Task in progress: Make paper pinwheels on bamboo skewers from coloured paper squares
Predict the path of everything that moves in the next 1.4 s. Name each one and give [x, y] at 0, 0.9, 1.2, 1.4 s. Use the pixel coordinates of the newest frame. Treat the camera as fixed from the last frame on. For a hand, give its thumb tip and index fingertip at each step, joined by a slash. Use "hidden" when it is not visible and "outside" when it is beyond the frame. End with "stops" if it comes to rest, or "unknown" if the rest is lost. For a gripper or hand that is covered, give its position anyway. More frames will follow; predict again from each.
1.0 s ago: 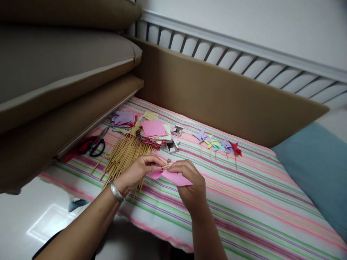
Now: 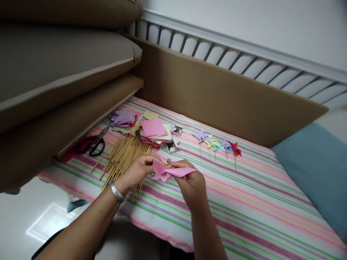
pink paper pinwheel on a skewer: [167, 172] [168, 172] [159, 153] [154, 145]
left hand: [164, 168]/[166, 168] [167, 169]/[165, 170] [160, 159]/[157, 154] [157, 153]/[152, 147]
right hand: [172, 170]/[169, 164] [171, 168]/[169, 166] [174, 163]/[174, 154] [156, 180]/[153, 176]

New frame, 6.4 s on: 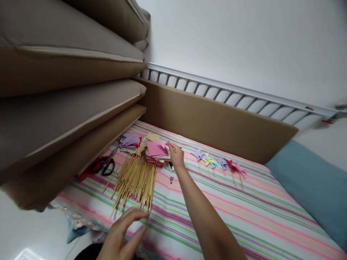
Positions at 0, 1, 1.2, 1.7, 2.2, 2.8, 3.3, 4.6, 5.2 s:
pink paper square with diagonal cuts: [158, 147] [167, 165] [167, 165] [170, 166] [174, 169] [174, 170] [179, 181] [165, 167] [171, 170]
left hand: [151, 206]/[154, 199] [165, 163]/[166, 160] [166, 163]/[167, 160] [170, 166]/[170, 163] [175, 169]/[174, 167] [177, 172]/[176, 169] [180, 181]/[178, 175] [166, 166]/[164, 164] [171, 173]/[170, 171]
right hand: [170, 146]/[166, 145] [177, 178]/[174, 176] [176, 179]/[172, 176] [174, 177]/[173, 178] [177, 175]/[177, 177] [176, 175]/[177, 176] [180, 179]/[181, 168] [176, 178]/[171, 174] [174, 179]/[173, 180]

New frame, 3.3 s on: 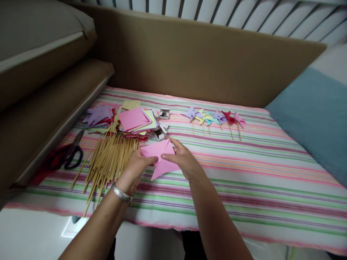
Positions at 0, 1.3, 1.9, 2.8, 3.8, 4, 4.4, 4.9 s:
pink paper square with diagonal cuts: [161, 156] [139, 144] [147, 146] [152, 149] [162, 152] [162, 150] [151, 149] [140, 146]
left hand: [161, 157]/[160, 148] [139, 143]/[139, 139] [147, 150]/[147, 147] [155, 158]/[152, 157] [156, 151]/[157, 149] [160, 151]/[160, 149] [152, 148]/[150, 146] [140, 145]/[140, 141]
right hand: [161, 155]/[164, 138] [155, 155]/[147, 152] [152, 157]/[151, 158] [155, 156]/[154, 156] [162, 150]/[168, 135] [162, 147]/[168, 135] [161, 148]/[166, 135] [153, 157]/[147, 157]

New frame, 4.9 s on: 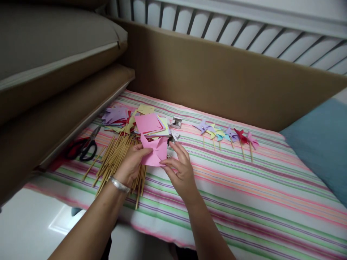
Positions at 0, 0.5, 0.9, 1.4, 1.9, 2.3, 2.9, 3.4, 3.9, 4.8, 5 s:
pink paper square with diagonal cuts: [155, 151] [163, 156] [164, 157] [166, 162] [169, 169] [171, 160] [158, 153] stops
left hand: [156, 150]/[155, 146] [167, 160]/[167, 157] [168, 161]/[167, 159] [167, 166]/[165, 166] [170, 172]/[168, 168] [174, 161]/[174, 156] [160, 152]/[158, 150] [157, 150]/[156, 148] [156, 151]/[153, 151] [160, 154]/[159, 151] [159, 153]/[159, 150]
right hand: [166, 164]/[161, 163] [168, 161]/[167, 162] [167, 162]/[167, 162] [172, 163]/[174, 147] [171, 171]/[169, 147] [173, 159]/[181, 143] [171, 158]/[173, 147] [167, 163]/[163, 151] [165, 166]/[158, 160] [165, 164]/[162, 162] [168, 163]/[163, 160]

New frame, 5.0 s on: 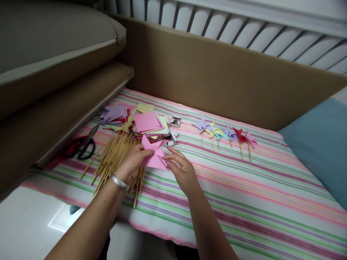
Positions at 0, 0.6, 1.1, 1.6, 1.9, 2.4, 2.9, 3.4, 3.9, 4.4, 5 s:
pink paper square with diagonal cuts: [155, 152] [157, 153] [161, 155] [161, 157] [162, 157] [137, 138] [130, 141] [145, 149] [163, 154] [164, 152] [168, 156]
left hand: [157, 151]/[157, 148] [161, 154]/[160, 151] [166, 158]/[165, 156] [169, 159]/[166, 158] [169, 161]/[168, 156] [140, 140]/[139, 137] [131, 142]/[131, 138] [147, 149]/[147, 146] [165, 154]/[162, 152] [168, 152]/[163, 149] [171, 156]/[168, 155]
right hand: [167, 162]/[162, 158] [163, 163]/[161, 162] [166, 160]/[165, 162] [166, 160]/[166, 162] [168, 160]/[167, 163] [178, 155]/[177, 153] [169, 160]/[166, 158] [172, 159]/[171, 162] [182, 162]/[180, 163] [191, 165]/[187, 164] [192, 161]/[188, 160]

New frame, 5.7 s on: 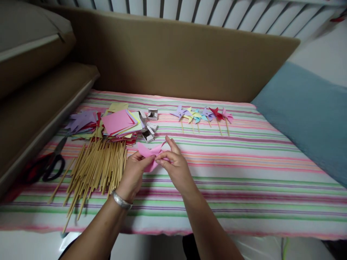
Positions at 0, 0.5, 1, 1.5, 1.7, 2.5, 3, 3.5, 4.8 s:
pink paper square with diagonal cuts: [153, 155] [150, 156] [150, 157] [152, 158] [151, 159] [152, 159] [152, 159] [146, 157] outside
left hand: [156, 155]/[155, 151] [156, 156]/[155, 151] [156, 156]/[155, 154] [156, 160]/[157, 155] [155, 159]/[155, 155] [155, 159]/[154, 156] [155, 158]/[155, 157] [149, 155]/[147, 155] outside

